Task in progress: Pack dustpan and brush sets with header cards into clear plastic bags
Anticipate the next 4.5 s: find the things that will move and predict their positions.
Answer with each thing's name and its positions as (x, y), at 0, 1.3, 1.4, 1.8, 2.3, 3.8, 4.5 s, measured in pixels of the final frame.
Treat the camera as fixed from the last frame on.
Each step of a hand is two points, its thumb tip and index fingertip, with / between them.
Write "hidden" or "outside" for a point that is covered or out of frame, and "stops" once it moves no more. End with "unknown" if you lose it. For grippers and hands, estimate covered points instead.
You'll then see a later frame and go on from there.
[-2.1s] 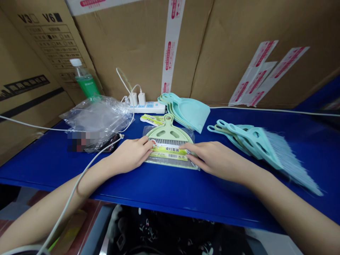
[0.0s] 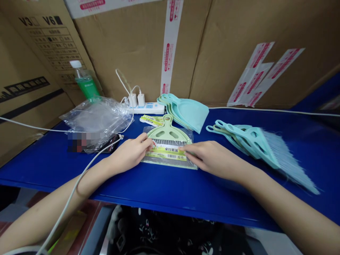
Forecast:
left hand: (144, 148)/(148, 152) (153, 154)/(151, 148) (153, 154)/(151, 149) (153, 154)/(152, 148) (153, 153)/(152, 149) (150, 149)/(153, 150) (148, 152)/(158, 154)

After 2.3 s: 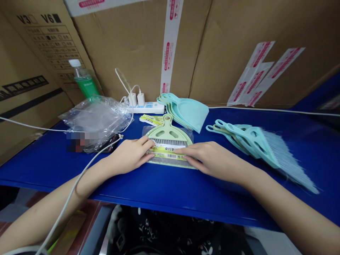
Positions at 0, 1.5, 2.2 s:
left hand: (152, 153)/(152, 148) (150, 148)/(153, 150) (148, 151)/(158, 154)

